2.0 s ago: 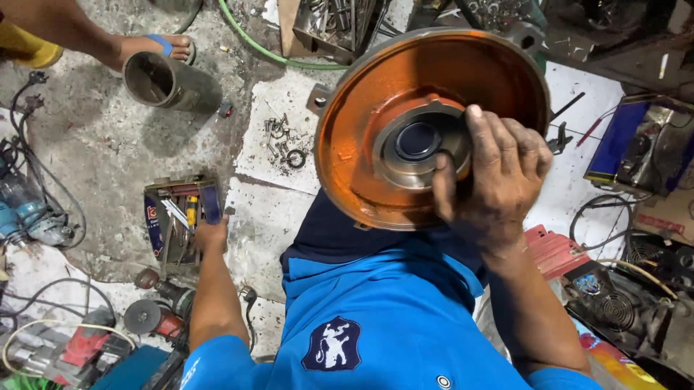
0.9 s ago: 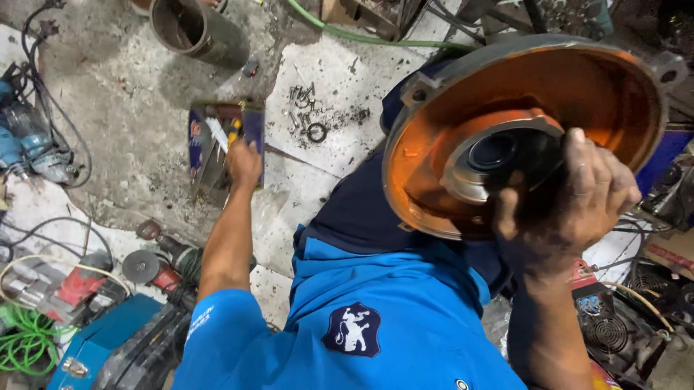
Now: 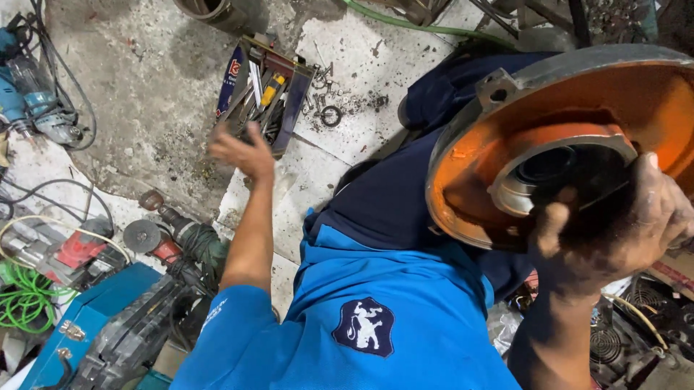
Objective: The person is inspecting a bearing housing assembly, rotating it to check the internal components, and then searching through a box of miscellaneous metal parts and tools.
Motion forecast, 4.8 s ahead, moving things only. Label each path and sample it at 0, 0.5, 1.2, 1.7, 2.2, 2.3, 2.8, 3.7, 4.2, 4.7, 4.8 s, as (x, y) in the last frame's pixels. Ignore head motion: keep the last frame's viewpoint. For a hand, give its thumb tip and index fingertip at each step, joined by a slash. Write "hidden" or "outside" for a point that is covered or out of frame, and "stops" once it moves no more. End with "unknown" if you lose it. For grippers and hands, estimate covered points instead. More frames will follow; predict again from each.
orange round bearing housing: (569, 149) (554, 145) (579, 149) (577, 157) (582, 155) (578, 155) (572, 155) (571, 155) (575, 149) (576, 170) (577, 171)
dark blue tin box of tools: (261, 97) (249, 93) (234, 102) stops
yellow utility knife: (271, 90) (261, 93) (243, 92) stops
small pale blue metal plate: hidden (313, 79) (313, 74) (323, 80) (333, 87) (336, 86) (342, 70) (373, 82) stops
small black ring: (331, 116) (331, 116) (331, 116) (331, 116) (331, 116) (331, 116) (331, 116) (352, 123) (359, 106) stops
left hand: (251, 120)/(229, 124) (267, 136)/(261, 128) (325, 87)/(301, 62) (356, 92)/(341, 64) (335, 96)/(306, 87) (349, 96)/(318, 84) (347, 69)/(322, 53) (365, 136)/(340, 94) (358, 113)/(326, 73) (208, 127)/(200, 145) (223, 131)/(202, 149)
right hand: (553, 204)/(648, 157) (548, 199)/(638, 153) (554, 196)/(648, 156) (561, 194)/(639, 159) (559, 194)/(645, 158) (556, 192)/(641, 157) (547, 195)/(638, 159) (552, 192)/(637, 158) (548, 190)/(634, 152) (574, 200)/(646, 167) (575, 198)/(646, 164)

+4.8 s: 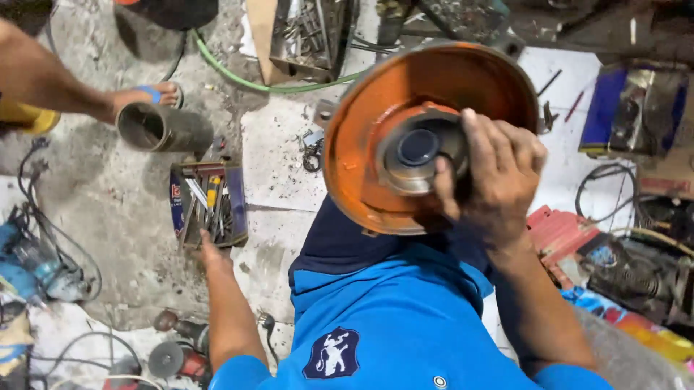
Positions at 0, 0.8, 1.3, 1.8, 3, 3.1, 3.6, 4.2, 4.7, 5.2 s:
orange round bearing housing: (430, 139) (430, 147) (416, 141) (410, 135) (473, 155) (509, 160) outside (553, 189) (555, 208) (555, 208)
dark blue tin box of tools: (208, 204) (208, 204) (205, 203) (203, 199) (234, 205) (233, 203) (238, 200) (205, 189) (278, 126) (409, 121)
yellow utility knife: (214, 192) (214, 192) (214, 192) (214, 192) (234, 196) (234, 193) (236, 198) (220, 178) (303, 121) (430, 125)
left hand: (203, 230)/(192, 252) (221, 239)/(222, 240) (225, 237)/(226, 235) (220, 237)/(218, 236) (259, 232)/(259, 233) (258, 235)/(260, 233) (264, 234)/(262, 236) (220, 262)/(216, 250) (257, 222)/(261, 209) (338, 201)/(334, 166)
right hand: (443, 159)/(468, 113) (410, 187)/(404, 148) (384, 196)/(372, 152) (382, 190)/(367, 147) (491, 169)/(492, 159) (511, 172)/(514, 165) (601, 185)/(616, 192) (507, 201)/(506, 208) (556, 190)/(558, 195) (587, 230)/(562, 163)

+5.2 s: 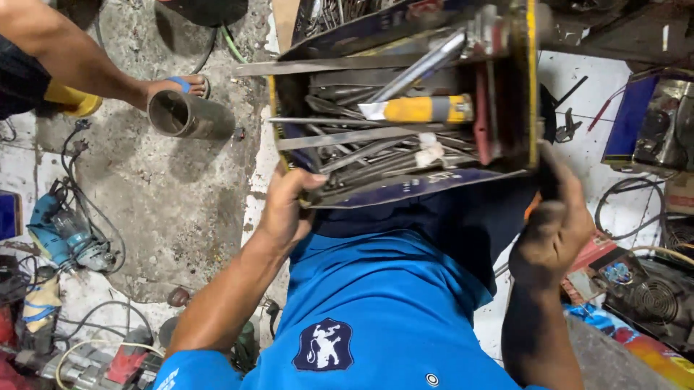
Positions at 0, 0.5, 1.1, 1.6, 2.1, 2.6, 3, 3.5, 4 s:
dark blue tin box of tools: (403, 106) (446, 124) (461, 129) (455, 126) stops
yellow utility knife: (423, 109) (455, 130) hidden hidden (431, 116) (432, 128) stops
left hand: (321, 176)/(322, 143) (354, 170)/(356, 146) (366, 164)/(351, 116) (361, 154)/(327, 92) (337, 139)/(323, 87) (336, 140)/(320, 90) stops
right hand: (556, 210)/(546, 147) (564, 227)/(544, 195) (400, 146)/(417, 120) (438, 118)/(454, 82) (422, 141)/(440, 129) (448, 192)/(425, 186) (416, 185)/(412, 184) (370, 166)/(379, 164) (380, 172)/(395, 178)

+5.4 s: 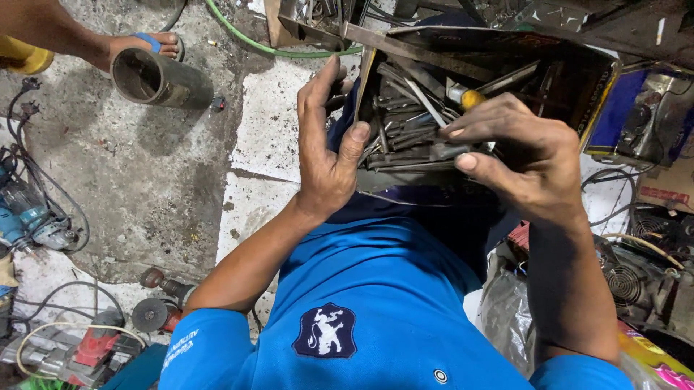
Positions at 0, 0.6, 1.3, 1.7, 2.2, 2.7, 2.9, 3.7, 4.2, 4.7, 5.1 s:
large steel hex key: (450, 147) (511, 148) (477, 150) (461, 157) (460, 153) (462, 152) (464, 153) (463, 159) (463, 174) (463, 181) (462, 185)
left hand: (359, 127)/(331, 66) (363, 128)/(336, 69) (427, 171)/(427, 148) (454, 172)/(456, 146) (454, 171)/(457, 146) (452, 174)/(457, 152) (451, 176)/(456, 153) (449, 184)/(448, 159) (446, 198)/(451, 179) (448, 208)/(452, 188) (445, 209)/(450, 190)
right hand: (453, 161)/(454, 140) (541, 165)/(542, 130) (472, 152)/(479, 120) (465, 161)/(467, 136) (465, 150)/(474, 132) (466, 146)/(476, 138) (470, 149)/(475, 142) (473, 157)/(482, 157) (461, 182)/(484, 164) (455, 188)/(485, 170) (454, 190)/(487, 177)

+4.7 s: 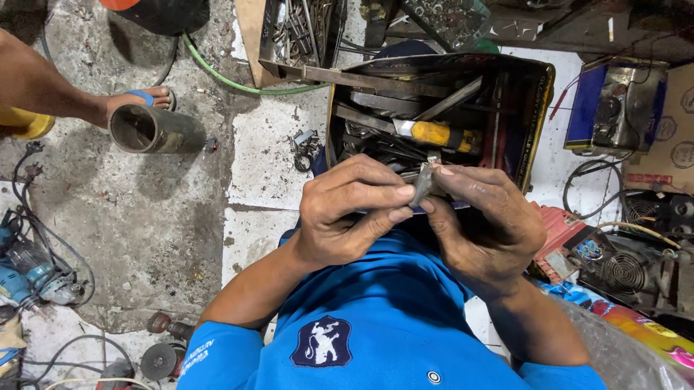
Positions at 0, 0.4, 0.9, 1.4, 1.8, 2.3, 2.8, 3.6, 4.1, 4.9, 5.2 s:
large steel hex key: (422, 187) (421, 191) (422, 200) (438, 192) (438, 193) (436, 189) (435, 190) (437, 180) (435, 186) (434, 189) (440, 186)
left hand: (410, 212)/(408, 194) (407, 214)/(407, 196) (411, 228)/(407, 207) (424, 219)/(421, 195) (420, 208)/(423, 191) (420, 207)/(420, 188) (421, 213)/(416, 186) (422, 194)/(423, 175) (420, 199)/(418, 185) (414, 194)/(417, 185) (419, 189)/(426, 173)
right hand: (420, 195)/(441, 175) (419, 197)/(442, 181) (420, 209)/(447, 190) (432, 202)/(463, 187) (436, 204)/(461, 187) (432, 198)/(461, 186) (429, 200)/(462, 189) (433, 186)/(455, 172) (431, 195)/(453, 184) (430, 197)/(452, 185) (436, 186)/(453, 172)

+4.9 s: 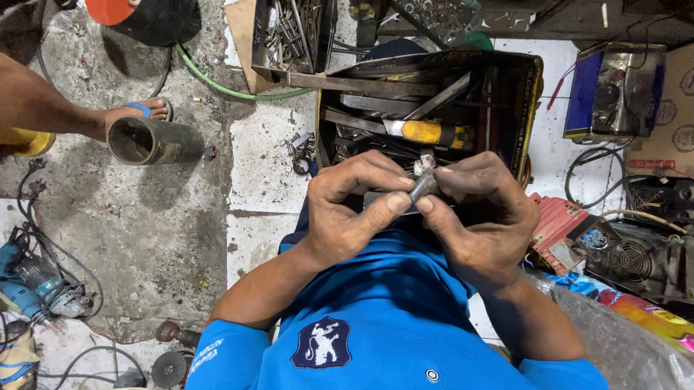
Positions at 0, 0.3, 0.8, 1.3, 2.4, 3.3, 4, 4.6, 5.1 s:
dark blue tin box of tools: (427, 131) (427, 131) (427, 131) (427, 131) (427, 131) (426, 129) (419, 126) (411, 132) (253, 180)
large steel hex key: (424, 188) (430, 185) (434, 200) (438, 200) (440, 175) (317, 143) (299, 128) (296, 138) hidden
yellow utility knife: (433, 133) (433, 133) (433, 133) (433, 133) (433, 133) (433, 133) (431, 131) (409, 137) (272, 169)
left hand: (404, 195)/(407, 185) (409, 190)/(415, 173) (413, 180)/(420, 167) (410, 178)/(417, 165) (445, 209)/(435, 147) (358, 154)/(307, 97) (346, 151)/(340, 145) (329, 160)/(313, 164) (220, 228)/(223, 224)
right hand: (421, 197)/(442, 183) (427, 185)/(443, 171) (413, 185)/(427, 156) (441, 172)/(430, 153) (459, 165)/(464, 141) (478, 135)/(535, 91) (490, 137)/(492, 119) (488, 136)/(487, 113) (324, 158)/(319, 119)

